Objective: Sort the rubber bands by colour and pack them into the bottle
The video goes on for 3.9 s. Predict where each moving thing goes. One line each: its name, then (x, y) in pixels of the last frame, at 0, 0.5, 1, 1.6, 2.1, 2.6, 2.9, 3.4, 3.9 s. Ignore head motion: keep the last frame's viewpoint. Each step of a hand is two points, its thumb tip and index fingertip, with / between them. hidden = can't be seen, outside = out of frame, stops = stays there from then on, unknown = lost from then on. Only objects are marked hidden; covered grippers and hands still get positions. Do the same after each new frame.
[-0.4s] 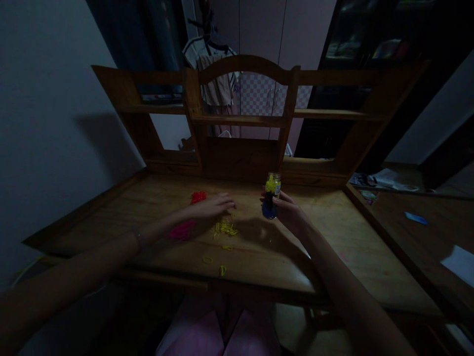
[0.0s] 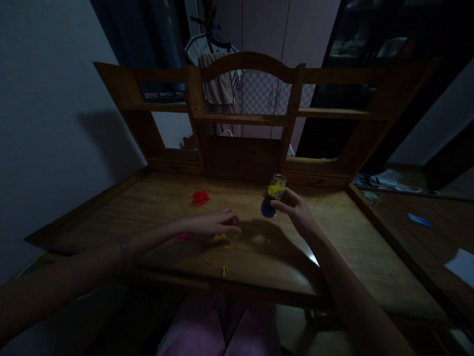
small clear bottle: (273, 195) (265, 202) (261, 216) (255, 210) (259, 204) (262, 208) (264, 199) (267, 199) (268, 198)
bunch of yellow rubber bands: (226, 236) (226, 236) (231, 239) (245, 203) (259, 196) hidden hidden hidden hidden
small bunch of yellow rubber bands: (276, 189) (265, 198) (259, 216) hidden hidden hidden hidden hidden hidden
left hand: (238, 233)/(240, 228) (234, 245)/(235, 234) (231, 238)/(232, 237) (242, 205)/(239, 199) (250, 189)/(252, 189) (255, 197)/(252, 184) (242, 192)/(241, 188) (248, 230)/(246, 229) (234, 238)/(238, 236)
right hand: (272, 204)/(271, 193) (264, 212)/(262, 199) (269, 219)/(257, 208) (254, 220)/(252, 204) (255, 213)/(256, 199) (255, 216)/(255, 199) (263, 207)/(264, 194) stops

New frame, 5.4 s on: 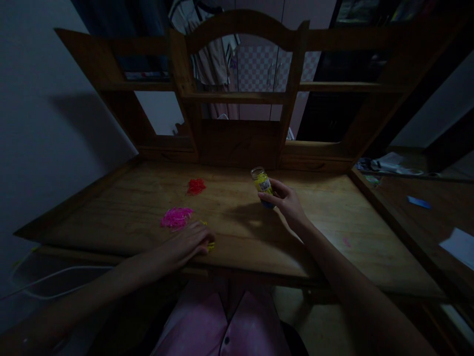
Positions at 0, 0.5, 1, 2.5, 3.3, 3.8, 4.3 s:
small clear bottle: (263, 187) (263, 187) (260, 188) (256, 193) (254, 194) (255, 192) (239, 203)
few loose yellow rubber bands: (210, 245) (204, 226) (207, 222) (255, 181) hidden hidden hidden
left hand: (207, 246)/(211, 246) (200, 224)/(199, 224) (206, 221)/(205, 223) (253, 172)/(261, 175) (258, 171)/(263, 178) (236, 148)/(242, 152) (177, 229)/(173, 203)
right hand: (261, 194)/(262, 179) (261, 194)/(262, 180) (259, 196)/(259, 183) (255, 200)/(253, 188) (254, 202)/(251, 190) (254, 200)/(252, 189) (242, 214)/(237, 197)

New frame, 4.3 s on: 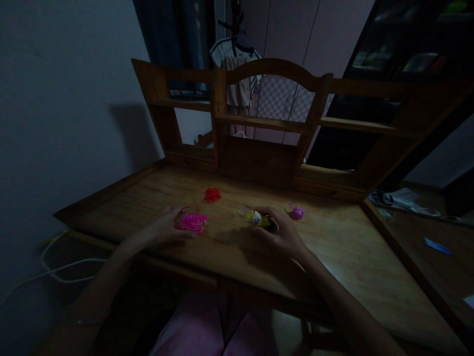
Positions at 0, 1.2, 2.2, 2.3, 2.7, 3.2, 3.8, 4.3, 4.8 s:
small clear bottle: (257, 218) (212, 217) (227, 208) (227, 206) (230, 206) (229, 206) (242, 198) stops
bunch of pink rubber bands: (193, 222) hidden (211, 200) (211, 198) (213, 196) (218, 198) (236, 191) (240, 188) (243, 185)
right hand: (258, 229)/(255, 212) (215, 225)/(210, 212) (225, 215)/(224, 201) (225, 215)/(224, 200) (226, 213)/(227, 200) (225, 214)/(225, 198) (237, 204)/(239, 190) (238, 202)/(243, 189) (241, 200)/(247, 188)

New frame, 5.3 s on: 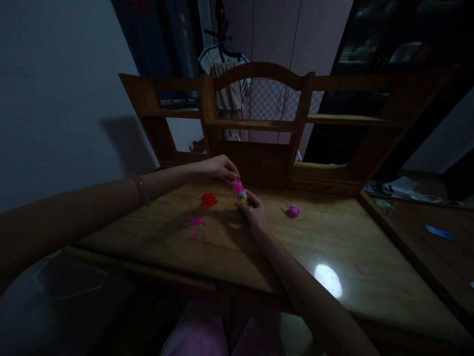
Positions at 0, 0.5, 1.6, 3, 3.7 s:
small clear bottle: (241, 199) (239, 199) (236, 199) (233, 201) (224, 207)
bunch of pink rubber bands: (238, 186) (235, 190) (230, 193) (228, 197) (215, 203)
left hand: (240, 180)/(240, 181) (235, 184)/(235, 183) (208, 190)/(211, 189) (197, 232)/(197, 234) (211, 198)/(211, 196)
right hand: (237, 201)/(243, 190) (235, 203)/(239, 190) (233, 205)/(236, 190) (231, 209)/(232, 193) (224, 216)/(222, 199)

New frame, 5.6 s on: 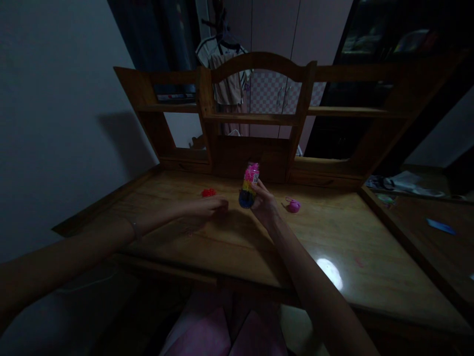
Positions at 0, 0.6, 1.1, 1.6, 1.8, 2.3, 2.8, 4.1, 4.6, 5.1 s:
small clear bottle: (250, 185) (245, 187) (244, 189) (243, 190) (242, 190) (242, 191) (241, 192) (227, 202) stops
bunch of pink rubber bands: (252, 173) (247, 176) (245, 178) (243, 178) (243, 179) (242, 180) (240, 181) (220, 197) stops
left hand: (219, 213)/(225, 216) (218, 215)/(219, 220) (199, 237)/(206, 232) (190, 232)/(195, 232) (191, 232)/(192, 233) (192, 225)/(194, 224) (208, 228)/(207, 231) (215, 189)/(215, 188) (218, 184)/(220, 184) (217, 186)/(217, 182)
right hand: (252, 185)/(248, 178) (248, 188)/(244, 180) (246, 190)/(243, 181) (244, 191)/(242, 180) (244, 192)/(242, 182) (243, 193)/(240, 183) (241, 194)/(240, 182) (224, 211)/(223, 194) stops

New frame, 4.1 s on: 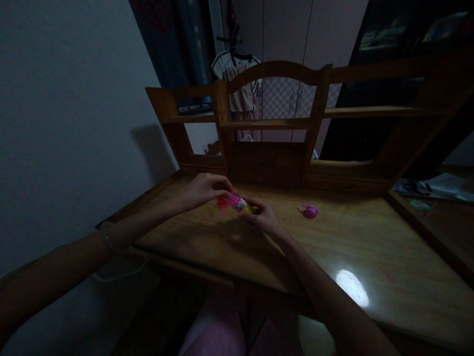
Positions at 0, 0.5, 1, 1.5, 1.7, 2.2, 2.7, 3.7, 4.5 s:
small clear bottle: (243, 206) (243, 207) (242, 207) (247, 204) (244, 206) (231, 202) (232, 198) (229, 197) (251, 192)
bunch of pink rubber bands: (236, 201) (237, 199) (237, 199) (240, 197) (237, 204) (226, 201) (227, 196) hidden (251, 189)
bunch of red rubber bands: (222, 202) (222, 202) (222, 202) (222, 202) (222, 200) (220, 199) (219, 191) (230, 191) (252, 181)
left hand: (232, 194)/(232, 192) (234, 188)/(236, 189) (234, 190)/(233, 186) (223, 216)/(230, 192) (225, 213)/(230, 197) (224, 205)/(226, 200) (219, 194)/(223, 189) (232, 196)/(243, 176) (248, 183)/(261, 176)
right hand: (240, 215)/(239, 198) (241, 214)/(239, 197) (240, 214)/(239, 197) (244, 209)/(244, 195) (242, 215)/(241, 203) (233, 208)/(231, 199) (231, 204)/(230, 192) (228, 201)/(229, 188) (248, 197)/(252, 183)

